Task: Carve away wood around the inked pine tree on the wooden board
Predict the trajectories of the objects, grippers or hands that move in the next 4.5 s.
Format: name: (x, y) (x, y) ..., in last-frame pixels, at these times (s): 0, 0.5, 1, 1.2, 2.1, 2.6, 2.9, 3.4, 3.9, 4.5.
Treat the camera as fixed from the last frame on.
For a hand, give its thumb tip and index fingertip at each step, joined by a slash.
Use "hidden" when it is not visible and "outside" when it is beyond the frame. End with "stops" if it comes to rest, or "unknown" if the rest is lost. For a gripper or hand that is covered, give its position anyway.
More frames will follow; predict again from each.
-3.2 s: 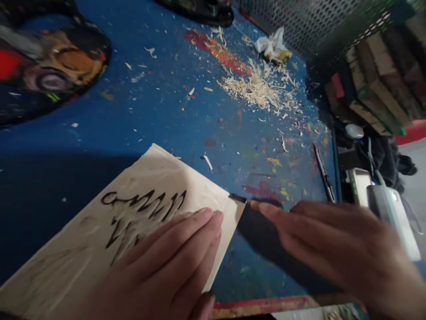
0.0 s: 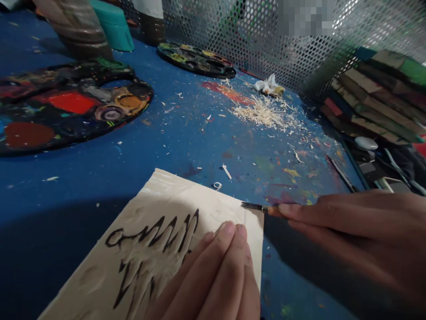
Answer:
wood-handled carving gouge: (273, 211) (258, 208) (247, 211) (244, 214) (274, 216) (275, 215) (270, 214) (252, 212) (249, 212) (259, 219)
right hand: (299, 224)/(281, 221) (290, 229)/(272, 228) (276, 235)/(256, 225) (276, 247)/(253, 227) (303, 229)/(273, 228) (304, 228)/(278, 224) (295, 227)/(278, 228) (282, 228)/(263, 227) (276, 234)/(257, 227) (289, 239)/(265, 234)

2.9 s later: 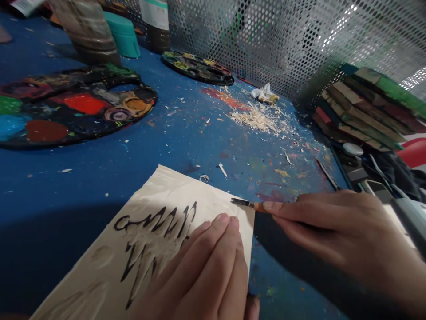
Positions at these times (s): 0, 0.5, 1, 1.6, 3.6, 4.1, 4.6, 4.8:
wooden board with inked pine tree: (141, 262) (140, 260) (139, 261) (138, 261) hidden (126, 246) (120, 263) (117, 259)
wood-handled carving gouge: (259, 206) (244, 204) (241, 205) (249, 210) (272, 183) (277, 190) (293, 285) (288, 268)
left hand: (239, 277)/(251, 235) (245, 278)/(250, 244) (246, 280)/(250, 245) (246, 290)/(246, 242) unknown
right hand: (280, 217)/(266, 219) (268, 217)/(253, 218) (264, 223)/(247, 217) (274, 226)/(254, 224) (281, 198)/(266, 176) (284, 233)/(250, 218) outside/(258, 307) (311, 292)/(269, 264)

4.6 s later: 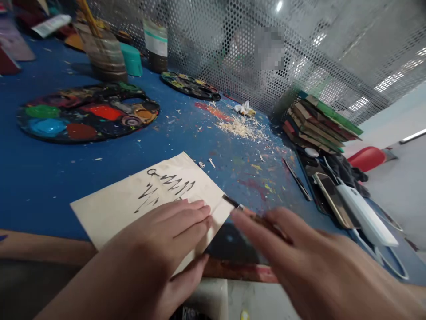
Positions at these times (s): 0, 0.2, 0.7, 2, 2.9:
wood-handled carving gouge: (250, 213) (251, 212) (237, 212) (233, 207) hidden
left hand: (201, 240)/(222, 225) (207, 243)/(221, 224) (213, 236)/(222, 215) (214, 242)/(222, 218) (216, 237)/(223, 218)
right hand: (266, 252)/(231, 227) (262, 221)/(240, 212) (254, 226)/(235, 224) (254, 228)/(234, 210) unknown

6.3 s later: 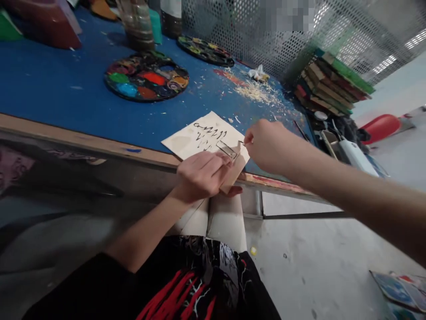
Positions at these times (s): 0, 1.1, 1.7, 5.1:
wood-handled carving gouge: (244, 143) (241, 129) (273, 108) (244, 154)
left hand: (244, 190)/(229, 168) (236, 177)/(230, 163) (238, 180)/(228, 162) unknown
right hand: (252, 148)/(245, 156) (238, 137)/(246, 139) (271, 106)/(268, 105) (264, 168)/(244, 155)

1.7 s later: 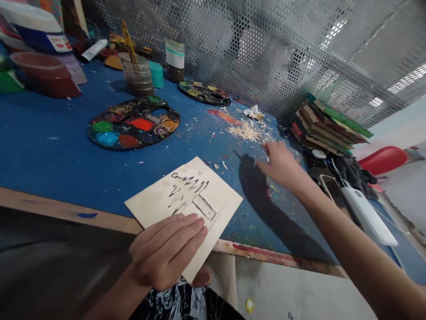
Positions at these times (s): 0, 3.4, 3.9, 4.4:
wooden board with inked pine tree: (181, 204) hidden (170, 216) (176, 219)
wood-handled carving gouge: (268, 156) (229, 216) (228, 214) (242, 215)
right hand: (264, 155)/(262, 152) (251, 243)/(230, 218) (248, 240)/(229, 216) (257, 231)/(243, 221)

